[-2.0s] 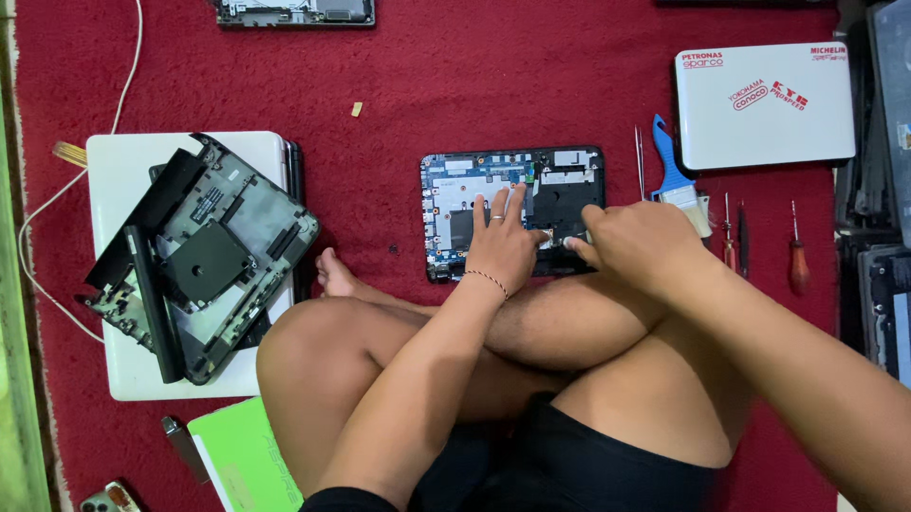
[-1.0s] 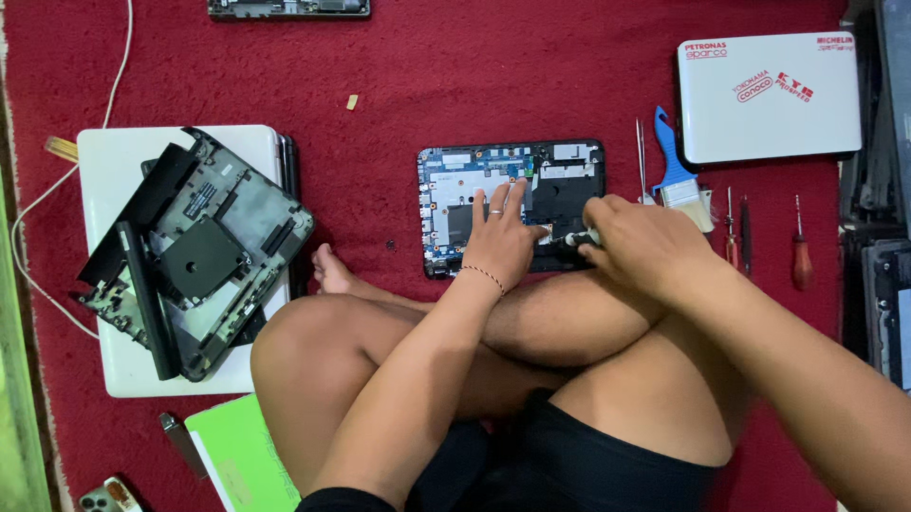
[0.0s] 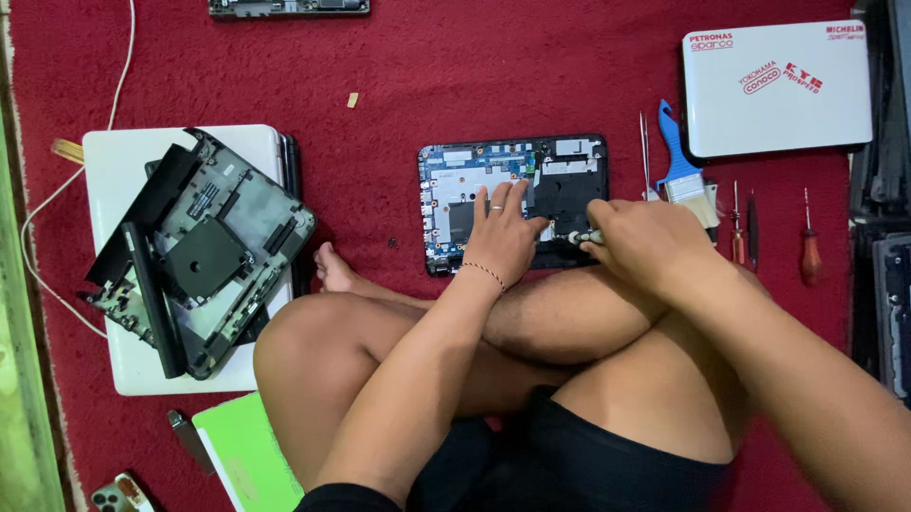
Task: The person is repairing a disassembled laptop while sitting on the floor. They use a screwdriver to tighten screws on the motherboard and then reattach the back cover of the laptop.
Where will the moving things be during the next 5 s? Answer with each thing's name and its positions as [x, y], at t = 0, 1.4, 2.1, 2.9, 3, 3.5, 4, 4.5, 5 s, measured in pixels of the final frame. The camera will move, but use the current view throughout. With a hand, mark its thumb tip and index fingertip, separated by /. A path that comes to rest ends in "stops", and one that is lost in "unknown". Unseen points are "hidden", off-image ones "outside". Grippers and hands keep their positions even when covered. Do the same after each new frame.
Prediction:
silver and black precision screwdriver: [588, 236] [637, 175] [612, 130] [585, 133] [584, 133] [577, 135] [569, 149] [578, 146] [580, 147]
left hand: [529, 244]/[542, 227] [536, 240]/[544, 225] [378, 251]/[374, 246] [411, 258]/[411, 256] [412, 261]/[412, 258] [429, 208]/[427, 206] [471, 133]/[469, 129] [485, 131]/[487, 128] [486, 133]/[489, 128]
right hand: [591, 248]/[603, 226] [632, 180]/[649, 184] [639, 141]/[647, 131] [608, 135]/[611, 131] [607, 133]/[610, 129] [595, 137]/[607, 128] [585, 150]/[602, 145] [600, 145]/[616, 144] [600, 149]/[616, 145]

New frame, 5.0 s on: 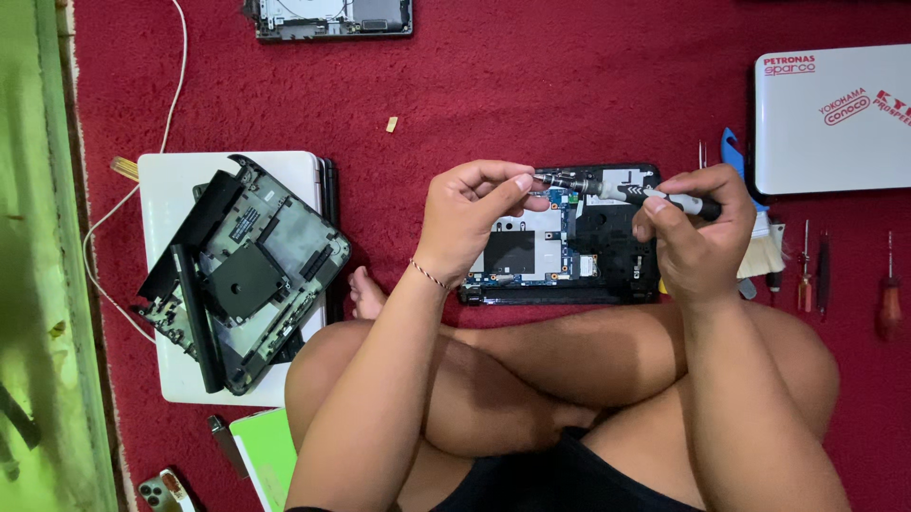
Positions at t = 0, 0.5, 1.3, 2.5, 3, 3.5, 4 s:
silver and black precision screwdriver: [629, 192] [630, 198] [477, 211] hidden [410, 217] [414, 219] [421, 233]
left hand: [526, 180]/[529, 173] [478, 145]/[494, 149] [449, 206]/[446, 202] [434, 199]/[445, 181] [471, 205]/[479, 178] [483, 203]/[477, 129] [459, 218]/[466, 205]
right hand: [651, 196]/[671, 193] [655, 201]/[676, 198] [514, 203]/[522, 191] [456, 211]/[470, 187] [462, 197]/[479, 173] [464, 184]/[484, 166] [477, 209]/[478, 182]

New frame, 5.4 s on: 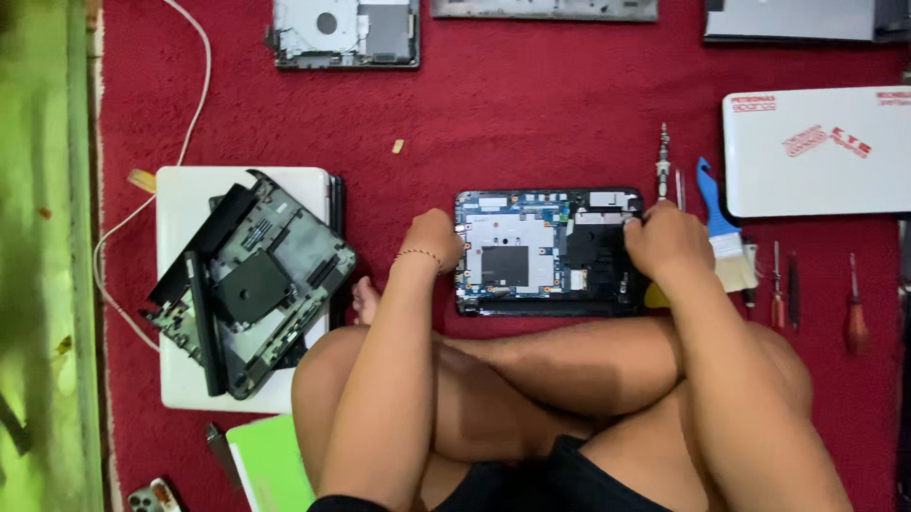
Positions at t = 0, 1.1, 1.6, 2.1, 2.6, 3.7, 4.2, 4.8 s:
silver and black precision screwdriver: [663, 168] [642, 173] stops
black square drive bay cover: [252, 287] [255, 294] [272, 280] [479, 232] [584, 224] [576, 224] stops
left hand: [453, 240]/[448, 237] [242, 304]/[228, 287] [260, 326]/[239, 313] [442, 296]/[428, 225] [519, 246]/[525, 235] [536, 256]/[554, 220] [537, 260]/[549, 222] [540, 254]/[545, 219]
right hand: [634, 222]/[651, 222] [368, 275]/[355, 245] [280, 280]/[271, 244] [513, 229]/[522, 199] [621, 223]/[620, 202] [610, 223]/[611, 197] [610, 224]/[611, 216] [617, 225]/[610, 213]

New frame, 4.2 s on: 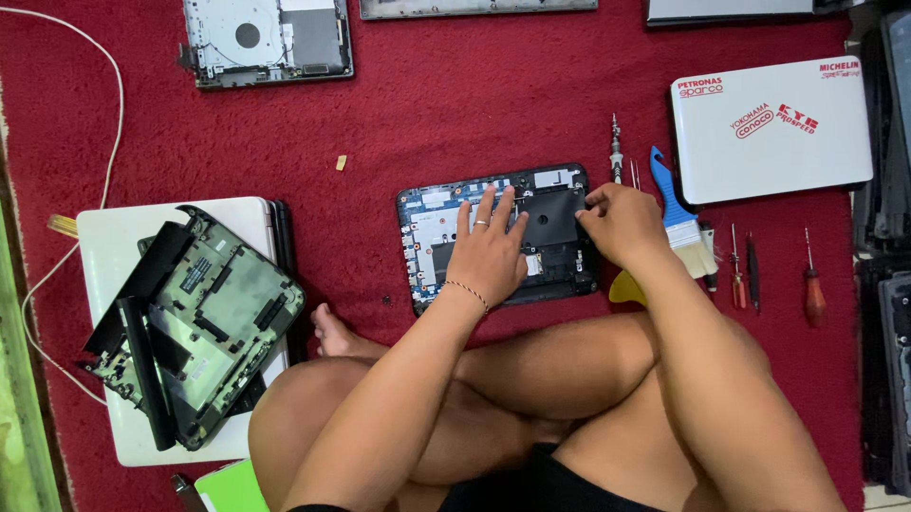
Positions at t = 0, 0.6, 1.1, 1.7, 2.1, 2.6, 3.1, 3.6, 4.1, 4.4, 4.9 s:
long black laptop battery: [147, 373] [147, 373] [147, 373] [147, 373] [147, 373] [147, 373] [147, 373] [147, 373] [147, 373] [137, 352] [137, 358]
left hand: [516, 258]/[525, 217] [519, 251]/[521, 214] [517, 252]/[517, 232] [514, 251]/[520, 240] [526, 255]/[536, 217] [531, 258]/[521, 205] [532, 263]/[529, 210] [528, 254]/[517, 193] [202, 331]/[162, 301] [163, 389]/[117, 388] [153, 397]/[127, 392]
right hand: [587, 213]/[588, 204] [594, 213]/[586, 201] [595, 228]/[590, 231] [591, 226]/[590, 226] [586, 211]/[583, 191] [589, 207]/[585, 196] [588, 206]/[585, 196] [614, 195]/[624, 174] [581, 170]/[597, 148] [326, 299]/[316, 268] [147, 380]/[119, 312]

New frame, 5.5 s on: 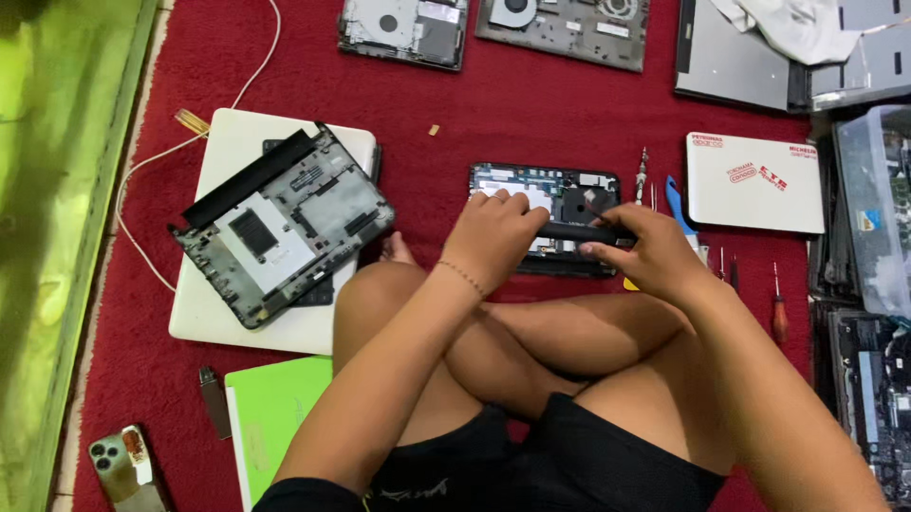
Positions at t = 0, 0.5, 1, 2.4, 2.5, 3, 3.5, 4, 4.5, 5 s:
long black laptop battery: [558, 230] [579, 263] stops
left hand: [529, 227]/[538, 218] [549, 263]/[551, 260] [541, 263]/[547, 262] [537, 256]/[540, 258] [541, 258]/[541, 259] [548, 260]/[548, 255] [558, 259]/[571, 246] [557, 255]/[559, 259] stops
right hand: [590, 250]/[595, 225] [601, 275]/[603, 256] [602, 280]/[599, 261] [599, 278]/[596, 243] [603, 275]/[607, 242] [607, 269]/[625, 248] [598, 258]/[593, 259] [590, 259]/[594, 261] stops

